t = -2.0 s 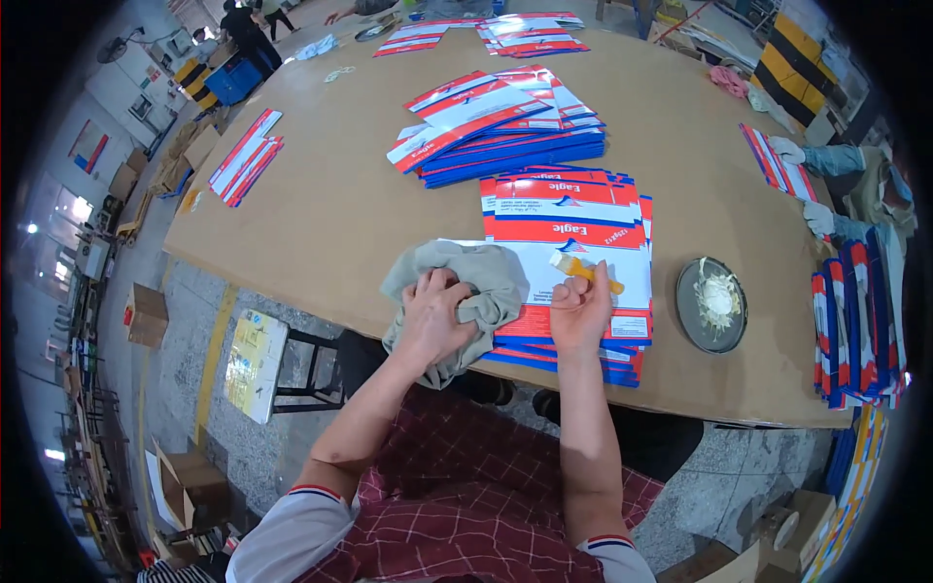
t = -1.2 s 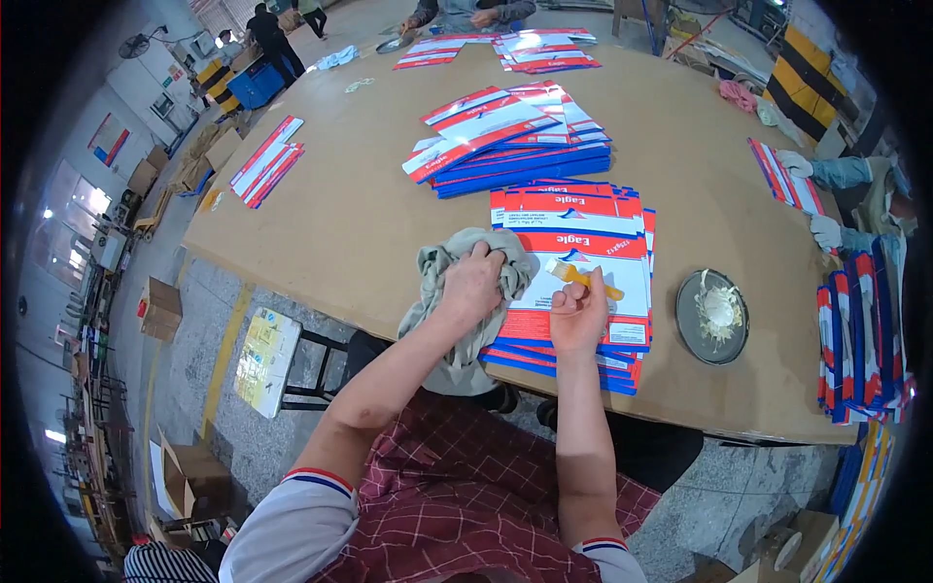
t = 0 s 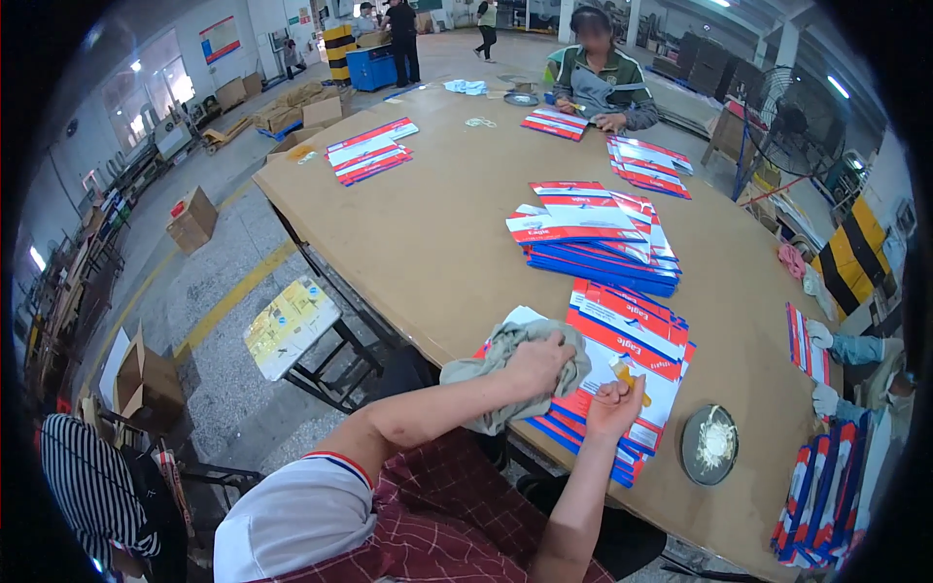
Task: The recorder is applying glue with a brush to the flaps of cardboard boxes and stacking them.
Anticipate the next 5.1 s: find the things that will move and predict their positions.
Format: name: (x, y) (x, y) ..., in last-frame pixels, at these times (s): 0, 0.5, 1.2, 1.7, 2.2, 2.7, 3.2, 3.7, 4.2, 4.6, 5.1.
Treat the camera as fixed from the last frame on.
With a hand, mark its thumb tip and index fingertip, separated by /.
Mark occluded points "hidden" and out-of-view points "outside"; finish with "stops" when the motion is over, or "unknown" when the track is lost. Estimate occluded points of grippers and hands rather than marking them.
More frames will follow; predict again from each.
grey-green cloth: (522, 370) (428, 284) stops
yellow glue brush: (628, 379) (625, 376) (638, 394) (613, 382) (622, 386) (596, 390) (587, 400) (588, 401) (594, 395) (601, 385) (598, 385)
flat Eagle box sheet: (576, 213) (576, 213) (612, 265) (614, 368) stops
left hand: (551, 375)/(566, 355) (468, 253)/(475, 226) (515, 274)/(536, 258) (530, 355)/(540, 341) (529, 361)/(548, 342) (512, 371)/(519, 369) stops
right hand: (646, 379)/(635, 382) (645, 376)/(632, 381) (661, 390)/(648, 392) (625, 380)/(621, 380) (632, 378)/(630, 383) (591, 384)/(593, 389) (582, 392)/(584, 397) (574, 396)/(578, 400) (589, 388)/(589, 395) (603, 375)/(597, 389) (596, 374)/(589, 390)

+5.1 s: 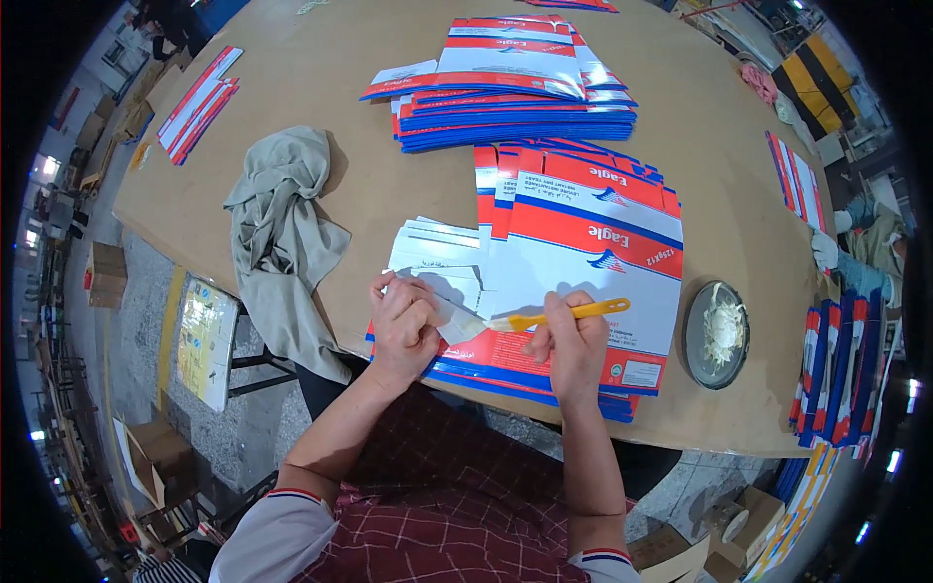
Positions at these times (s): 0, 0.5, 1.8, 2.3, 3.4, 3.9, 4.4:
yellow glue brush: (557, 315) (539, 295) (553, 308) (577, 305) (690, 335) (665, 376) (667, 382)
flat Eagle box sheet: (577, 275) (567, 268) (577, 273) (574, 275) (567, 266) stops
left hand: (426, 318)/(430, 323) (404, 314)/(407, 311) (426, 306)/(432, 309) (433, 303)/(436, 306) (475, 363)/(475, 295) (386, 271)/(366, 230) (417, 263)/(414, 243)
right hand: (550, 299)/(545, 324) (523, 283)/(519, 302) (540, 299)/(541, 314) (588, 286)/(589, 304) (689, 323)/(696, 316) (677, 366)/(693, 339) (642, 286)/(642, 292)

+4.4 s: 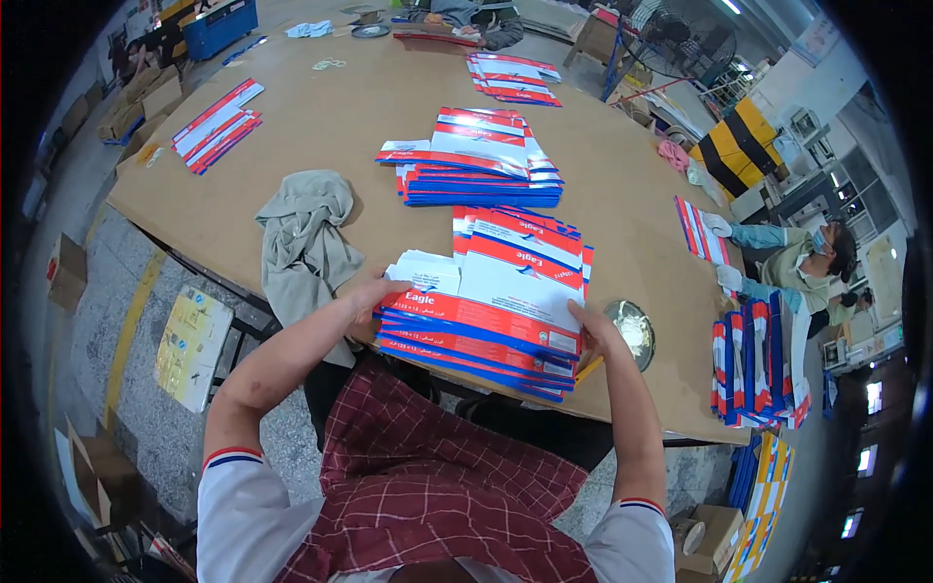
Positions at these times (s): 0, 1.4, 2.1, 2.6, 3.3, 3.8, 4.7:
stack of flat Eagle boxes: (503, 303) (502, 242) (519, 240) (516, 216) (582, 161) (631, 265) (720, 233)
left hand: (411, 282)/(403, 271) (372, 208)/(394, 197) (413, 245)/(398, 213) (355, 208)/(403, 191) (454, 215)/(475, 115) (589, 73)/(581, 56) (593, 288)/(591, 279)
right hand: (567, 304)/(568, 313) (568, 297)/(586, 267) (557, 291)/(567, 272) (575, 287)/(572, 267) (572, 279)/(591, 222) (664, 292)/(647, 275) (723, 250)/(720, 252)

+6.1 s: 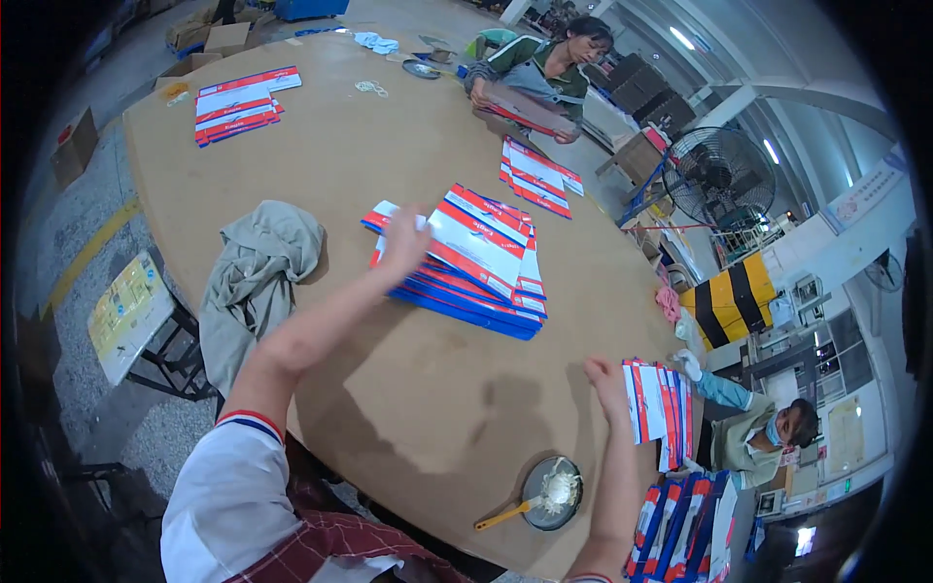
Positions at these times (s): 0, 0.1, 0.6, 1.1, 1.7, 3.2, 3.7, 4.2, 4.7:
yellow glue brush: (509, 513) (509, 513) (509, 513) (509, 513) (509, 513) (509, 513) (506, 505) (564, 534) (566, 522)
stack of flat Eagle boxes: (469, 273) (469, 273) (459, 269) (477, 284) (504, 290) (491, 310) stops
flat Eagle box sheet: (471, 243) (480, 251) (470, 253) (491, 270) (507, 301) (432, 407) (425, 427) (436, 426) (436, 426)
left hand: (436, 235)/(432, 215) (409, 211)/(399, 189) (407, 248)/(400, 237) (412, 264)/(410, 259) (398, 278)/(389, 222) (329, 443)/(355, 427) (331, 464)/(348, 440) (336, 452)/(351, 421) (349, 417)/(353, 393)
right hand: (592, 365)/(592, 363) (561, 327)/(563, 325) (530, 280)/(545, 281) (530, 307)/(528, 303) (554, 334)/(570, 312) (539, 482)/(551, 472) (495, 516)/(503, 499) (556, 528)/(558, 532) (565, 514)/(561, 516)

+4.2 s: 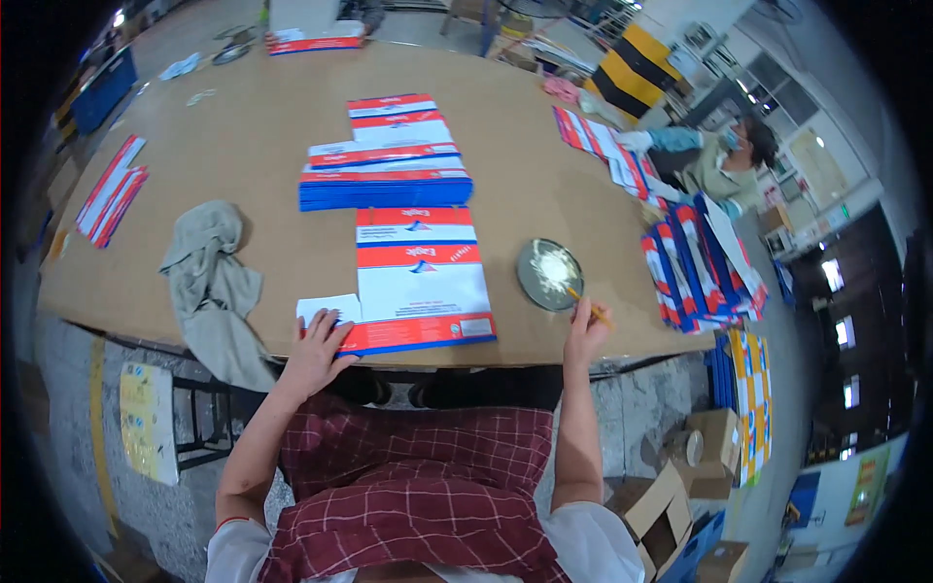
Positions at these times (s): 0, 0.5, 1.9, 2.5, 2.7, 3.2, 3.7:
yellow glue brush: (588, 303) (585, 298) (407, 318) (403, 327) (409, 329) (405, 315) (410, 316)
left hand: (354, 360)/(346, 323) (345, 324)/(334, 302) (328, 338)/(329, 337) stops
right hand: (576, 302)/(582, 305) (579, 291)/(577, 295) (404, 308)/(405, 318) (396, 323)/(402, 331) (396, 325)/(404, 334) (396, 310)/(403, 319) (402, 308)/(407, 320)

